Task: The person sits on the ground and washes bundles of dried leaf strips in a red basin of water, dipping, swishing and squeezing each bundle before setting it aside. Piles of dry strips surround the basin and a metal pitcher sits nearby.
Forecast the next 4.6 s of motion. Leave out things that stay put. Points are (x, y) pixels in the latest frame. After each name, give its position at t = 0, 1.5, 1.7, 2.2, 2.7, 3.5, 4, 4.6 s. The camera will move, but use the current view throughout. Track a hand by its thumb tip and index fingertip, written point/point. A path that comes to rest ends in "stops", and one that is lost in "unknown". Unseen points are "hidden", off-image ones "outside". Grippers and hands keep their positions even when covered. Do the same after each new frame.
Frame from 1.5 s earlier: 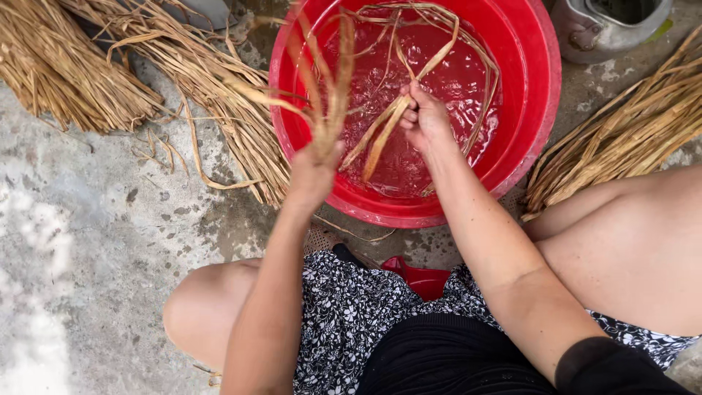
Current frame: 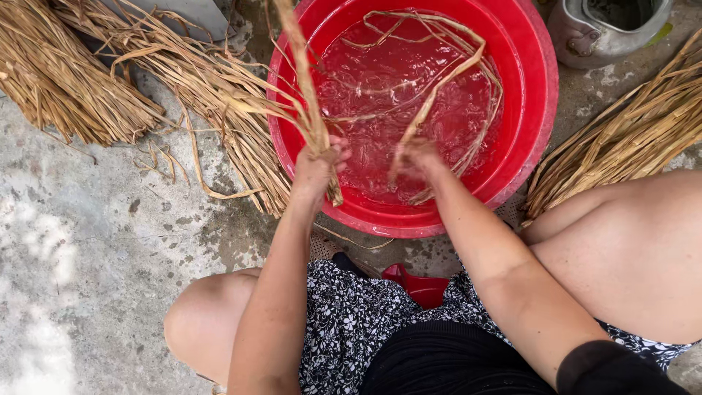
bundle of dried leaf strips: (313, 121) (195, 132) (262, 116) (312, 125) (307, 125) (319, 122) (337, 124) (359, 138)
long tan leaf strip: (441, 86) (326, 31) (349, 54) (353, 41) (349, 39) hidden hidden hidden
wet tan leaf strips: (483, 132) (483, 132) (470, 164) (421, 158) (422, 168) (413, 181) hidden hidden
left hand: (338, 146)/(340, 141) (210, 129)/(217, 117) (290, 124)/(288, 124) (334, 132)/(333, 128) (331, 132)/(324, 128) (338, 136)/(328, 132) (347, 144)/(339, 127) (355, 165)/(349, 167)
right hand: (401, 140)/(398, 143) (445, 124)/(451, 140) (410, 174)/(421, 179) (401, 136)/(405, 125) (410, 141)/(416, 147) (390, 164)/(392, 166) (354, 136)/(353, 130) (412, 120)/(399, 131)

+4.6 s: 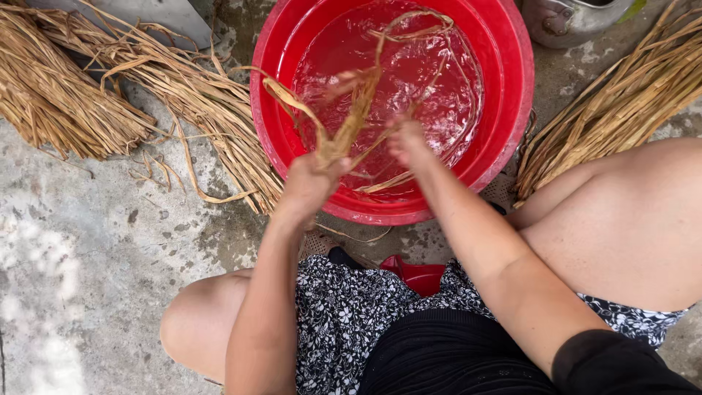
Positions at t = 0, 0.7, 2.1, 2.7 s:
bundle of dried leaf strips: (342, 134) (251, 112) (297, 122) (291, 120)
left hand: (340, 161)/(335, 164) (274, 117)/(274, 125) (318, 127)/(317, 124) (313, 135)/(315, 131)
right hand: (398, 114)/(386, 126) (376, 189)/(384, 189) (334, 140)/(316, 126) (374, 93)/(364, 86)

